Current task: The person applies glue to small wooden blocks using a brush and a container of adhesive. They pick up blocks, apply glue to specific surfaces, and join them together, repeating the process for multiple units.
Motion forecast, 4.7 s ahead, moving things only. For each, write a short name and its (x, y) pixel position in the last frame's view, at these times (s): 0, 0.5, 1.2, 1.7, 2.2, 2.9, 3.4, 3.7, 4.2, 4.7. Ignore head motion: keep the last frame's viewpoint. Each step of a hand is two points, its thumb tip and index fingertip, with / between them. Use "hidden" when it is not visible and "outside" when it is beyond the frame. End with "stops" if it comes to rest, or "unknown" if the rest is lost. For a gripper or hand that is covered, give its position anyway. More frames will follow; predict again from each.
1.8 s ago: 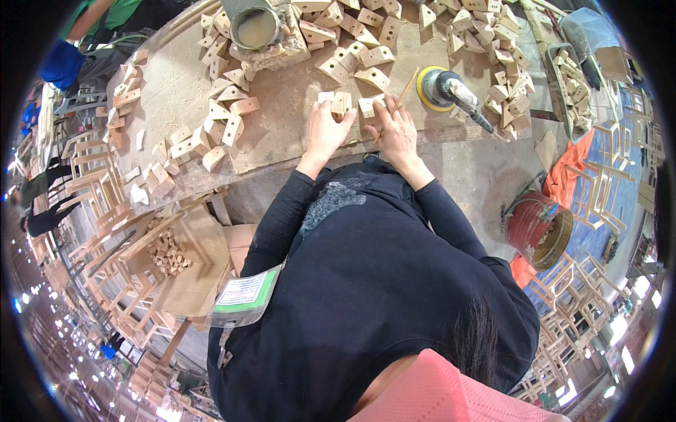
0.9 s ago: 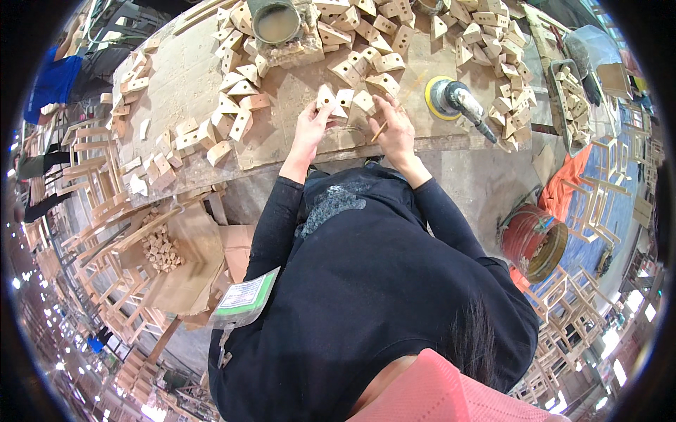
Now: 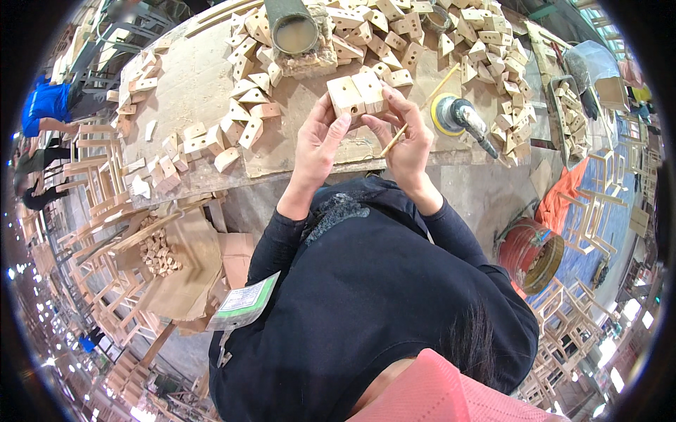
thin wooden glue brush: (419, 110) (390, 109) (379, 72) (356, 45) (347, 30) (346, 31) (350, 26) (351, 43) (360, 51) (360, 69)
pair of drilled wooden corner blocks: (356, 95) (335, 101) (283, 108) (272, 113) (255, 119) (257, 109) (269, 90) (276, 79) (269, 90) (269, 93)
left hand: (341, 113)/(342, 88) (334, 119)/(314, 84) (311, 126)/(225, 91) (242, 125)/(268, 93) (224, 130)/(251, 98) (228, 117)/(259, 90) (240, 98)/(269, 77) (238, 90)/(281, 62) (218, 107)/(278, 62) (217, 108)/(274, 67)
right hand: (366, 119)/(388, 90) (356, 114)/(362, 87) (398, 69)/(369, 68) (355, 45)/(354, 39) (329, 34)/(335, 33) (348, 25)/(343, 29) (360, 21)/(355, 26) (368, 35)/(364, 44) (374, 43)/(374, 48) (375, 64)/(382, 66)

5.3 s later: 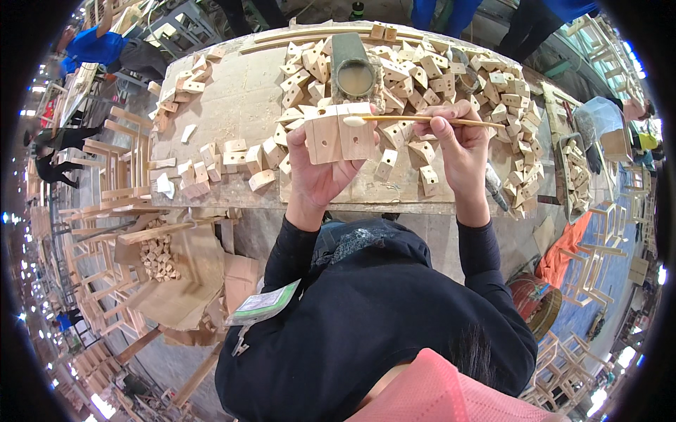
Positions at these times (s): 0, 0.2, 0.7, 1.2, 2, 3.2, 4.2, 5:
thin wooden glue brush: (425, 120) (422, 131) (422, 129) (431, 142) (430, 149) (397, 90) (504, 172) (384, 155)
pair of drilled wooden corner blocks: (339, 133) (336, 131) (344, 120) (337, 119) (331, 113) (276, 80) (356, 33) hidden
left hand: (292, 121)/(361, 103) (290, 121)/(358, 103) (375, 151)/(324, 94) (367, 144)/(311, 94) (353, 141)/(285, 99) (281, 89)/(259, 75) (368, 36)/(343, 14) (290, 124)/(299, 107)
right hand: (437, 119)/(443, 120) (430, 128)/(437, 129) (440, 125)/(447, 132) (436, 150)/(445, 143) (434, 155)/(440, 155) (388, 89)/(390, 84) (501, 170)/(504, 167) (394, 153)/(386, 157)

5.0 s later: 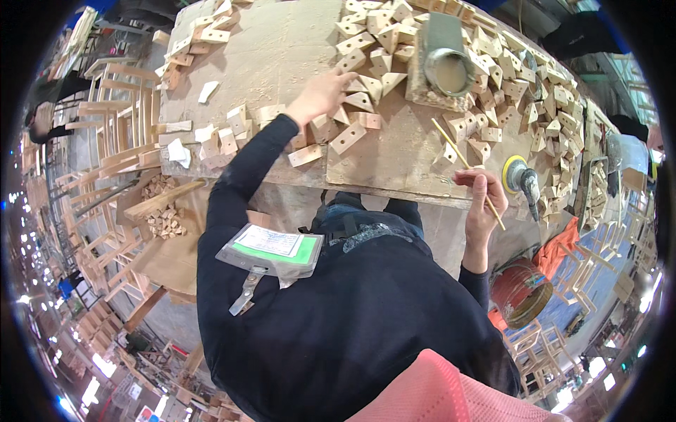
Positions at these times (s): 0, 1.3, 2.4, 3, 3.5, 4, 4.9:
thin wooden glue brush: (468, 172) (382, 130) (403, 158) hidden hidden (504, 99) (484, 94)
pair of drilled wooden corner blocks: hidden (348, 110) (332, 130) (422, 146) (432, 167) (376, 151) (366, 140)
left hand: (343, 93)/(355, 74) (178, 80)/(164, 78) (288, 136)/(312, 118) (406, 161)/(414, 137) (425, 186)/(433, 169) (348, 158)/(369, 120) (340, 144)/(356, 116)
right hand: (480, 176)/(468, 174) (356, 110)/(355, 93) (384, 130)/(362, 110) (457, 157)/(453, 126) (498, 157)/(472, 117) (509, 103)/(504, 95) (489, 93)/(482, 89)

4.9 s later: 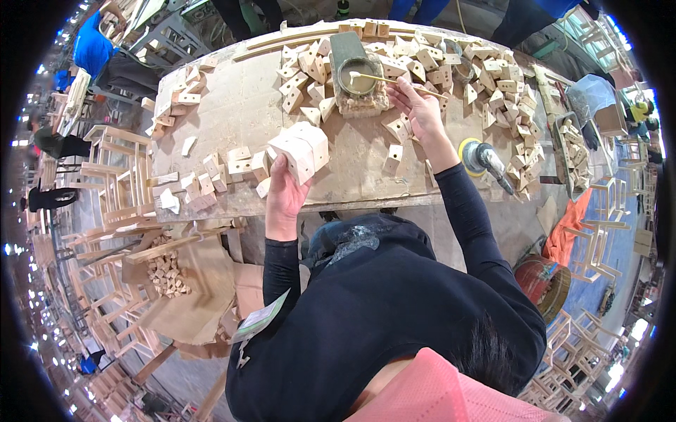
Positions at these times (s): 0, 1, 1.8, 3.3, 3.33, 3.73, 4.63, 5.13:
thin wooden glue brush: (399, 84) (395, 102) (399, 109) (397, 145) (399, 141) (392, 117) (416, 95) (405, 93)
pair of drilled wooden corner blocks: (300, 151) (317, 133) (317, 141) (308, 116) (309, 115) (294, 117) (254, 51) (263, 45)
left hand: (275, 156)/(291, 135) (274, 137)/(322, 113) (268, 135)/(327, 112) (342, 139)/(266, 108) (340, 139)/(264, 108) (325, 141)/(251, 114) (269, 46)/(245, 48) (272, 52)/(251, 45)
right hand: (402, 81)/(397, 82) (405, 98)/(403, 101) (411, 104)/(414, 107) (410, 146)/(419, 145) (412, 141)/(420, 141) (401, 121)/(410, 122) (415, 94)/(421, 96) (401, 92)/(398, 83)

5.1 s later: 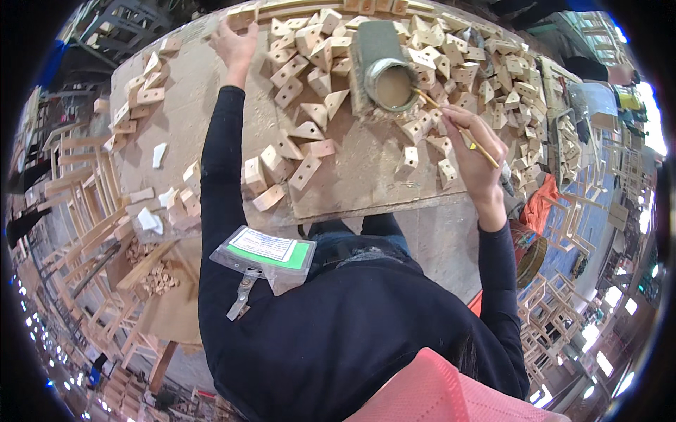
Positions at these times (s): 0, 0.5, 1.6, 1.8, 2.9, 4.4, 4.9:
thin wooden glue brush: (456, 127) (442, 128) hidden hidden (331, 165) (439, 161) (437, 165)
pair of drilled wooden corner blocks: hidden hidden (254, 133) (256, 127) (275, 172) (381, 164) (385, 171)
left hand: (254, 26)/(225, 19) (295, 98)/(286, 80) (117, 141)/(109, 131) (111, 143)/(107, 138) (275, 191)/(266, 155) (384, 198)/(382, 157) (382, 198)/(381, 158)
right hand: (451, 122)/(451, 112) (448, 147)/(443, 132) (259, 131)/(254, 110) (264, 124)/(255, 109) (301, 183)/(305, 145) (404, 178)/(412, 145) (405, 180)/(409, 149)

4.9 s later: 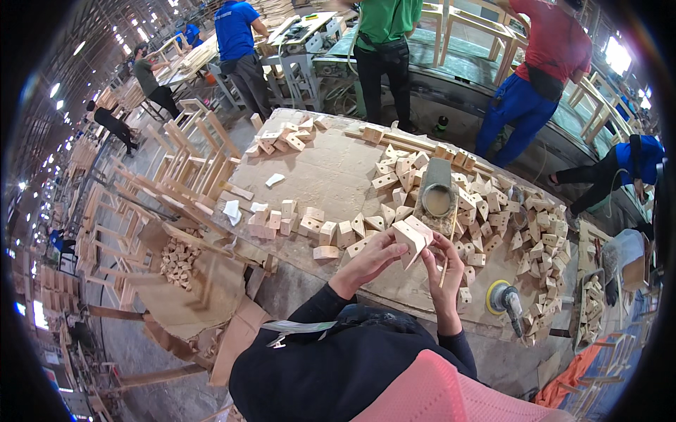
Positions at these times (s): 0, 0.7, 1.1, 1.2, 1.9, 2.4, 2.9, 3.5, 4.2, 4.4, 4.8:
thin wooden glue brush: (448, 248) (450, 247) (455, 245) (461, 246) (469, 212) (467, 217) (464, 217) (460, 229) (453, 245) stops
pair of drilled wooden corner blocks: (413, 238) (410, 238) (398, 233) (396, 232) (381, 231) (374, 233) (379, 232) (391, 223) (387, 232) (388, 237) (386, 238)
left hand: (404, 246)/(414, 233) (400, 244)/(412, 232) (388, 238)/(399, 226) (385, 235)/(397, 224) (365, 227)/(380, 220) (358, 227)/(374, 219) (362, 225)/(379, 217) (365, 212)/(396, 211) (359, 220)/(396, 216) (358, 218)/(402, 218) (354, 218)/(404, 218)
right hand: (423, 250)/(433, 233) (428, 246)/(433, 235) (439, 246)/(441, 233) (452, 242)/(450, 227) (475, 214)/(473, 212) (461, 212)/(462, 214) (469, 217)/(465, 216) (474, 227)/(468, 228) (469, 244)/(469, 247) stops

